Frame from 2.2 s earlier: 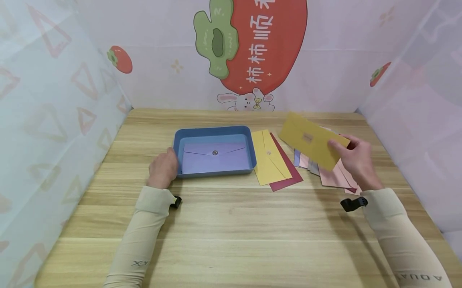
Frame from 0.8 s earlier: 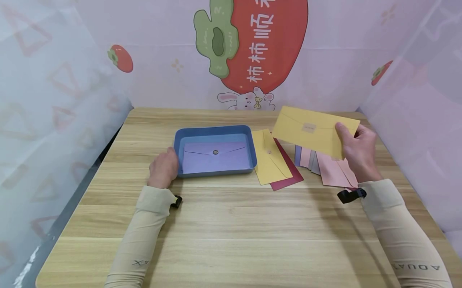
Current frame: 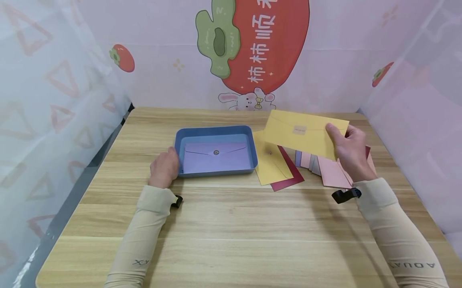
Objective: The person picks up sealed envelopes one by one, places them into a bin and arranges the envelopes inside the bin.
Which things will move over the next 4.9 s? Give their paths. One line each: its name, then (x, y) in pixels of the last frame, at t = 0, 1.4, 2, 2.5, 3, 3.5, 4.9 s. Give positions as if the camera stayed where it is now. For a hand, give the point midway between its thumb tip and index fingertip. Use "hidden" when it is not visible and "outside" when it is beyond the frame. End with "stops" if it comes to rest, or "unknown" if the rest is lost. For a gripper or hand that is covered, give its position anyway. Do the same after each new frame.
yellow envelope with rectangular seal: (302, 132) (283, 136) (273, 138) (266, 138) (260, 139) (255, 139) (236, 143)
right hand: (326, 125) (306, 126) (295, 126) (286, 127) (279, 127) (274, 127) (251, 128)

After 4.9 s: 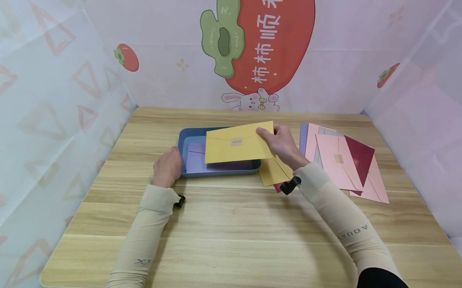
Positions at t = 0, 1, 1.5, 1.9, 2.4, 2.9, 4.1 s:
yellow envelope with rectangular seal: (239, 143) (225, 148) (221, 150) (221, 152) (219, 155) (217, 159) (216, 159)
right hand: (255, 129) (238, 132) (234, 136) (235, 139) (238, 145) (238, 148) (259, 142)

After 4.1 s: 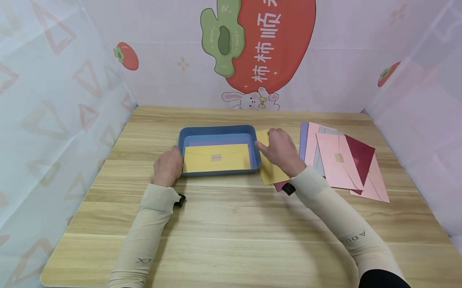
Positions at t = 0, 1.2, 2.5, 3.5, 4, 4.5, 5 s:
yellow envelope with round seal: (269, 165) (269, 165) (269, 165) (276, 156) (277, 151) (279, 141) (286, 132)
right hand: (259, 142) (280, 157) (282, 172) (284, 172) (288, 163) (291, 147) (302, 129)

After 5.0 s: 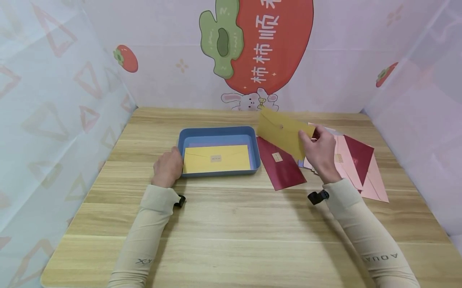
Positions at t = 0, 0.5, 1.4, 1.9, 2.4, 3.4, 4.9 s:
yellow envelope with round seal: (284, 133) (291, 130) (295, 127) (295, 126) (291, 127) (276, 131) (258, 133)
right hand: (300, 130) (308, 122) (316, 116) (318, 114) (315, 116) (301, 119) (281, 120)

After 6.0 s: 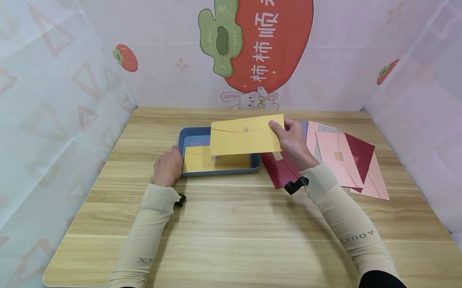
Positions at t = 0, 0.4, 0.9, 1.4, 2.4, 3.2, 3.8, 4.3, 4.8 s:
yellow envelope with round seal: (247, 134) (242, 135) (236, 136) (232, 139) (223, 145) (222, 150) (220, 153) (218, 157) (218, 157)
right hand: (268, 120) (263, 121) (257, 121) (251, 123) (240, 129) (238, 137) (241, 143) (244, 136) (248, 138)

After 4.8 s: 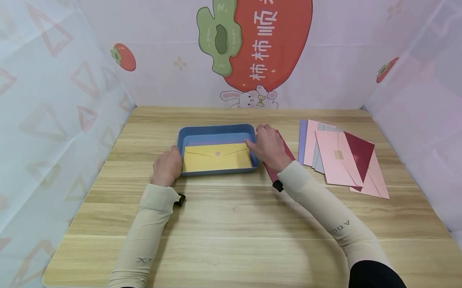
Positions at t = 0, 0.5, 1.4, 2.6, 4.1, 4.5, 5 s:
dark red envelope with rectangular seal: (287, 151) (287, 151) (287, 151) (287, 151) (279, 158) (280, 156) (282, 149)
right hand: (248, 137) (256, 138) (280, 146) (291, 176) (291, 177) (292, 176) (298, 161)

